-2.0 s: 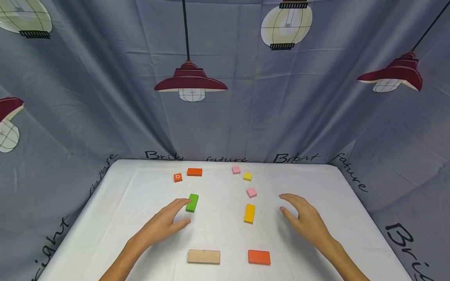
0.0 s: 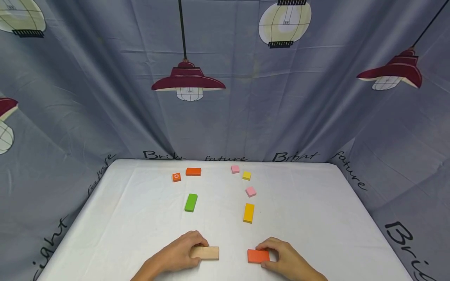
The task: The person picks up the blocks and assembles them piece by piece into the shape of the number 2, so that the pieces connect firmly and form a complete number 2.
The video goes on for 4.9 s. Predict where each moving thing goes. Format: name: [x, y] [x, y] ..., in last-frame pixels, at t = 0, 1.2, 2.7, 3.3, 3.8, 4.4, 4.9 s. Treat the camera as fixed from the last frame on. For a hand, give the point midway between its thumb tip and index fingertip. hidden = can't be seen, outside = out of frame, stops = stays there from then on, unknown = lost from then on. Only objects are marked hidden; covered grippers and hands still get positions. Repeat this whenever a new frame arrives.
long natural wood block: [204, 253] [205, 243] stops
red-orange rectangular block: [258, 256] [245, 249] [228, 243] stops
left hand: [207, 256] [208, 245] [208, 246] [210, 245] [196, 204] stops
right hand: [263, 260] [249, 252] [225, 246] stops

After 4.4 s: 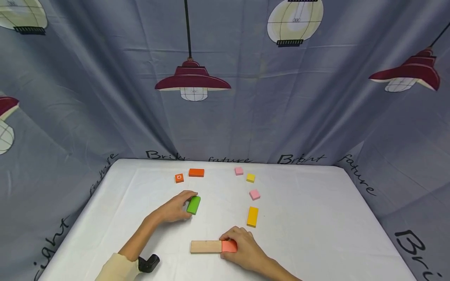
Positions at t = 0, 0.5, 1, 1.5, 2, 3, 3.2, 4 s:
green rectangular block: [193, 205] [194, 205] [199, 211] [203, 220] [207, 226] [208, 228] stops
left hand: [198, 205] [197, 206] [202, 211] [207, 221] [210, 227] [212, 230] stops

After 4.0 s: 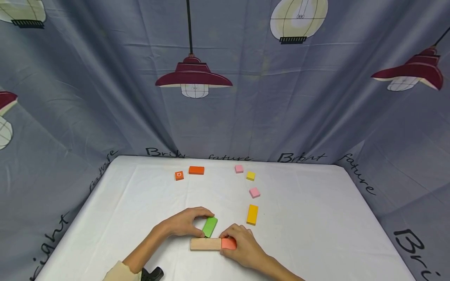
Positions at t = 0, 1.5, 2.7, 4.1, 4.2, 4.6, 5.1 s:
yellow rectangular block: [252, 215] [252, 215] [252, 215] [252, 214] [251, 214] [244, 214] [229, 211]
left hand: [214, 227] [215, 236] [213, 241] [212, 242] unknown
right hand: [224, 248] [224, 248] [226, 243] [258, 216] [258, 215] [250, 215] [234, 213]

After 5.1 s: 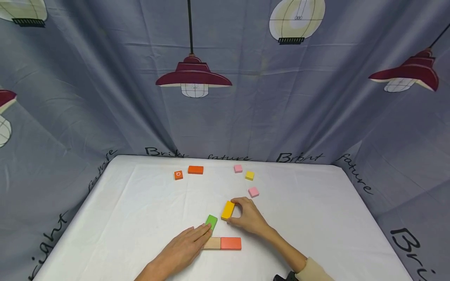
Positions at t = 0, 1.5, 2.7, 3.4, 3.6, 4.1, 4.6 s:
yellow rectangular block: [228, 211] [219, 208] stops
right hand: [233, 212] [225, 211] [223, 209] [224, 208] [230, 202] [252, 192] [258, 193]

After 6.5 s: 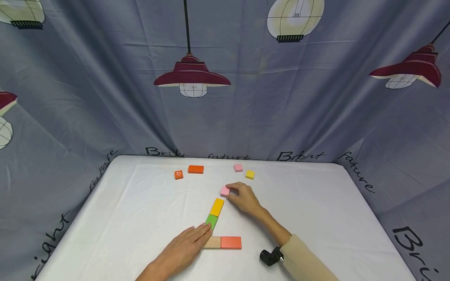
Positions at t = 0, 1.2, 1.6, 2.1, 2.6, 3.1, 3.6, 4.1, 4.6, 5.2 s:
small yellow square block: [250, 175] [250, 175] [250, 175] [250, 175] [250, 175] [250, 175] [250, 175] [250, 174] [250, 175] [239, 179]

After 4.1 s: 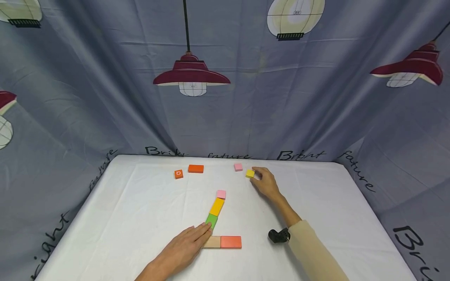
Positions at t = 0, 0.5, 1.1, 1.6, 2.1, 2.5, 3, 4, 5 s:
small yellow square block: [250, 173] [250, 174] [239, 178] [226, 181] [222, 184] stops
right hand: [256, 174] [256, 175] [245, 178] [232, 181] [228, 185] [227, 186] [228, 186] [227, 185] [232, 177]

